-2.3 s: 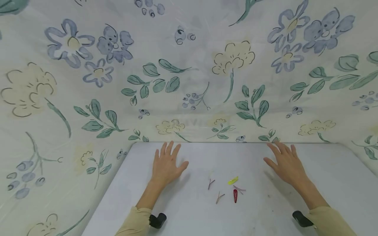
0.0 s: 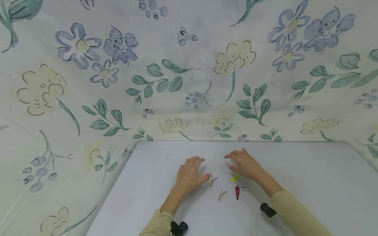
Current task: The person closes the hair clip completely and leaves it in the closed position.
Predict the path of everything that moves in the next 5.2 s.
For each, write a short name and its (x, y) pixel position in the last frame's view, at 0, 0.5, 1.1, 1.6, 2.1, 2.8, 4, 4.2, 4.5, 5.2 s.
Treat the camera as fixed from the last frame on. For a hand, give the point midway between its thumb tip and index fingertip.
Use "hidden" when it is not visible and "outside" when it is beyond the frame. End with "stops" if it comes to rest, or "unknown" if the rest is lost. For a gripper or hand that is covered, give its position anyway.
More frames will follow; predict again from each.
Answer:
white snap hair clip: (215, 170) (215, 170) (214, 171) (214, 172) (213, 171) (211, 169) (222, 160) stops
left hand: (197, 166) (200, 169) (201, 172) (202, 174) (200, 174) (199, 167) (209, 158) stops
right hand: (217, 162) (209, 166) (204, 167) (205, 170) (206, 171) (206, 168) (216, 159) stops

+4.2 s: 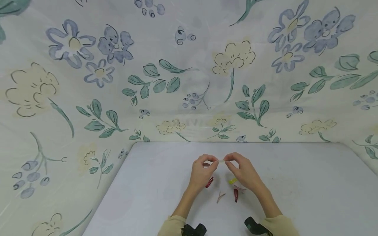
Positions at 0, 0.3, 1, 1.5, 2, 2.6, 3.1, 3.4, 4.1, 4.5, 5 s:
white snap hair clip: (221, 161) (221, 159) (221, 160) (222, 160) (221, 160) (219, 159) (218, 160) (218, 159) (214, 153) (213, 153) (213, 158)
left hand: (208, 160) (208, 159) (209, 159) (210, 160) (208, 158) (207, 158) (209, 159) (208, 158) (204, 153) (203, 153) (202, 157)
right hand: (215, 160) (215, 160) (216, 159) (216, 160) (215, 160) (213, 161) (213, 160) (212, 160) (208, 153) (207, 154) (207, 158)

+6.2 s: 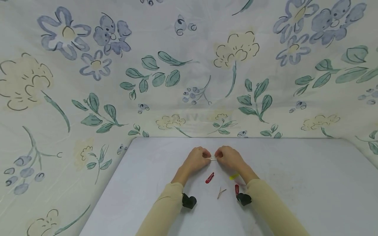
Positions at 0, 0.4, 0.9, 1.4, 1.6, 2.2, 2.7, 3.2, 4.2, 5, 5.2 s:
red snap hair clip: (210, 178) (210, 178) (210, 178) (210, 178) (210, 178) (210, 178) (210, 177) (211, 177) (210, 175) (214, 162) (218, 159)
left hand: (200, 158) (200, 157) (201, 156) (198, 162) (198, 166) (198, 175) (198, 178) (198, 179) (196, 176) (200, 162) (203, 159)
right hand: (207, 157) (207, 157) (207, 157) (205, 162) (204, 165) (203, 171) (203, 173) (203, 172) (203, 172) (208, 161) (212, 159)

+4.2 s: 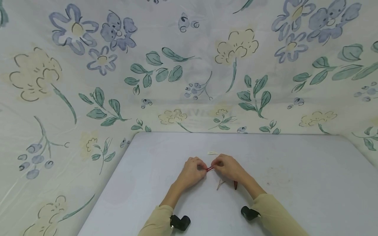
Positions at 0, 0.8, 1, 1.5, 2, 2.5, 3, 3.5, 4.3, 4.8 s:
red snap hair clip: (210, 168) (214, 156) (218, 152) (222, 151) (223, 152) stops
left hand: (197, 170) (200, 156) (204, 153) (208, 150) (209, 152) stops
right hand: (203, 166) (208, 155) (212, 153) (217, 151) stops

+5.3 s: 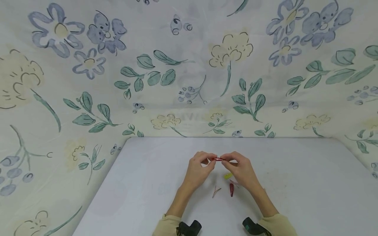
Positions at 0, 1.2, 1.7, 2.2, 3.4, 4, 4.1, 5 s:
red snap hair clip: (217, 159) (230, 149) (229, 154) (228, 157) stops
left hand: (206, 158) (217, 149) (215, 154) (215, 156) (214, 155) (212, 158) (211, 159) (203, 185)
right hand: (212, 160) (224, 149) (223, 154) (223, 156) (224, 156) (216, 160) (215, 161) (208, 183)

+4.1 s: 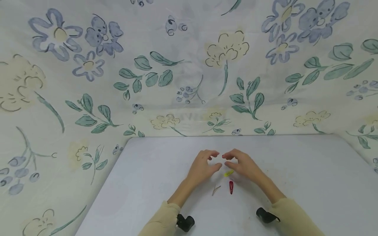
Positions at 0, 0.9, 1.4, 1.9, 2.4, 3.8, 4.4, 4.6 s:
peach-pink snap hair clip: (215, 189) (215, 189) (215, 190) (214, 191) (214, 190) (212, 175) (211, 163) (210, 159)
left hand: (210, 158) (203, 183) (202, 191) (200, 192) (200, 191) (197, 174) (196, 163) (196, 159)
right hand: (214, 160) (208, 181) (208, 186) (208, 189) (207, 189) (206, 176) (205, 163) (206, 160)

